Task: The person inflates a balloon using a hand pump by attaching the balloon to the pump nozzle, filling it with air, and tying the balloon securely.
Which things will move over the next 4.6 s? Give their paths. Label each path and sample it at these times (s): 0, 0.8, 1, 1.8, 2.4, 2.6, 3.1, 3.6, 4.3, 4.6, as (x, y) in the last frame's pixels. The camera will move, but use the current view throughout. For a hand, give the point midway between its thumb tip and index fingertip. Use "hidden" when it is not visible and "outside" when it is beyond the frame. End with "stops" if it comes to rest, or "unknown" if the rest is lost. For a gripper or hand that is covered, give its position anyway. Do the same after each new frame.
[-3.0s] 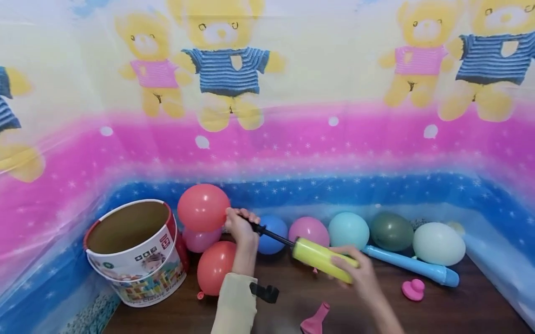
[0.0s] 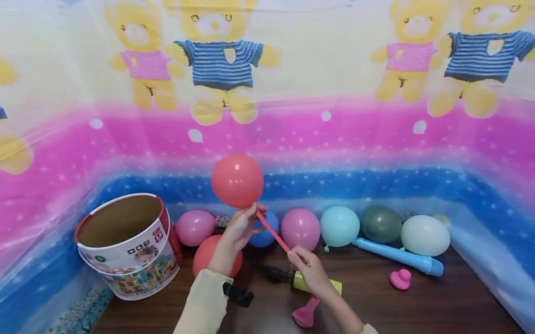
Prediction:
red balloon: (237, 180) (281, 190) (305, 198) (304, 252) (311, 250) (310, 239) (307, 246) (307, 238) (283, 212) (310, 226)
left hand: (258, 205) (279, 221) (282, 229) (276, 225) (280, 226) (281, 226) (281, 227) (284, 226) (302, 220) (296, 217)
right hand: (283, 252) (287, 207) (281, 223) (277, 217) (281, 224) (283, 223) (285, 227) (288, 227) (304, 204) (318, 198)

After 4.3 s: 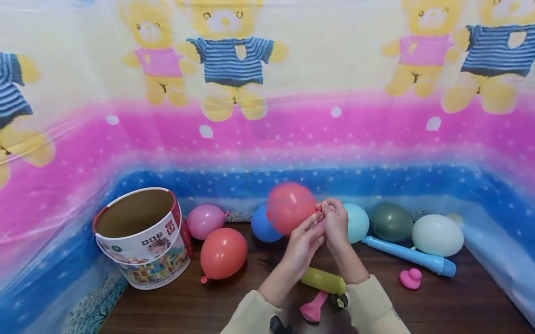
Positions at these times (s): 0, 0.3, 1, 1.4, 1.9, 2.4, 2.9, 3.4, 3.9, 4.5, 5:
red balloon: (292, 208) (319, 223) (309, 250) (308, 249) (303, 238) (315, 224) (356, 192) (384, 198) (378, 258) stops
pink balloon: (313, 309) (313, 309) (313, 309) (313, 309) (313, 309) (313, 309) (313, 309) (313, 308) (318, 310) (298, 292) (294, 291)
left hand: (311, 216) (304, 213) (309, 215) (306, 215) (294, 215) (282, 227) (299, 258) (304, 300) (305, 306) (291, 281) (287, 288)
right hand: (313, 201) (327, 195) (318, 194) (317, 198) (311, 213) (337, 219) (356, 221) (349, 216) (350, 218) (327, 237) (310, 268)

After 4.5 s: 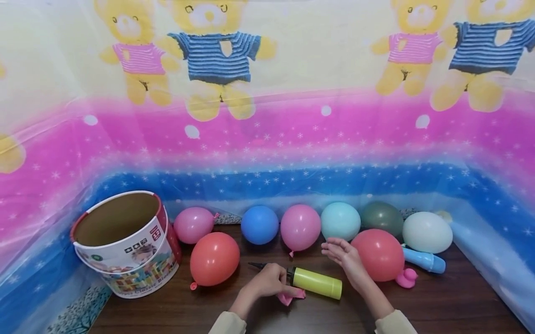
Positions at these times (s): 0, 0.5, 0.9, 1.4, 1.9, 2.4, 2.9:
yellow hand pump: (307, 279) (306, 282) (309, 275) (323, 246) (332, 242) (324, 251) (298, 249)
pink balloon: (289, 296) (285, 295) (285, 288) (265, 237) (259, 223) (262, 228) (251, 203)
left hand: (283, 284) (279, 290) (285, 284) (264, 232) (261, 219) (265, 226) (258, 206)
right hand: (319, 237) (302, 269) (305, 269) (320, 239) (328, 236) (316, 241) (294, 241)

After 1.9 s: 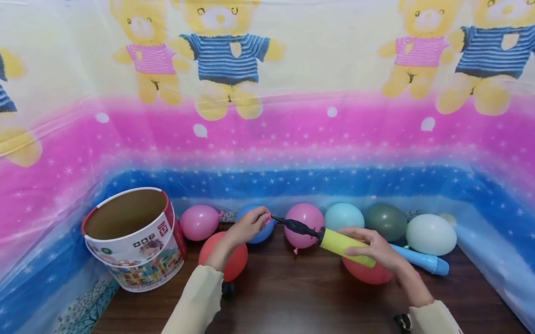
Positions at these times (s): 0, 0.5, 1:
yellow hand pump: (336, 241) (329, 250) (303, 247)
pink balloon: (265, 221) (268, 225) (258, 201)
left hand: (266, 217) (270, 225) (263, 204)
right hand: (332, 236) (320, 240) (299, 239)

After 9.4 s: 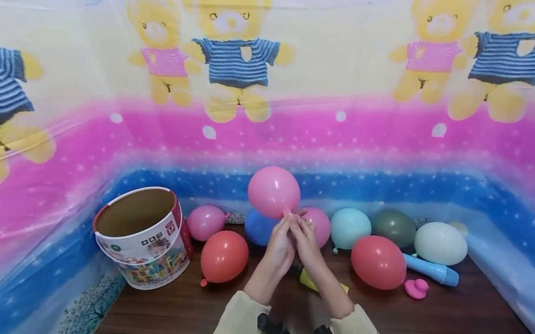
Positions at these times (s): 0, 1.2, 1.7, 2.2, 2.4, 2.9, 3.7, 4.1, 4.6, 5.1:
pink balloon: (273, 192) (260, 184) (266, 179) (274, 184) (288, 183) (322, 253) (319, 267) (322, 264) (317, 262) (304, 272)
left hand: (294, 209) (272, 218) (265, 208) (277, 223) (281, 223) (288, 242) (286, 233) (289, 230) (287, 231) (287, 223)

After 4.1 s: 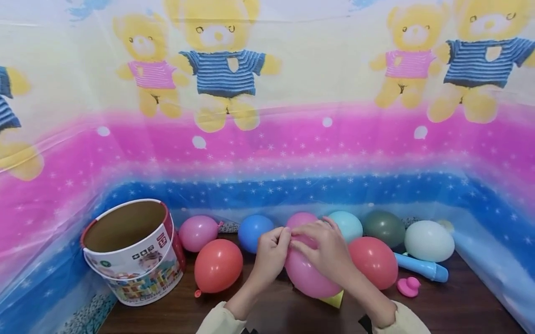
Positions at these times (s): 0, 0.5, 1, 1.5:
pink balloon: (314, 267) (309, 265) (297, 276) (313, 251)

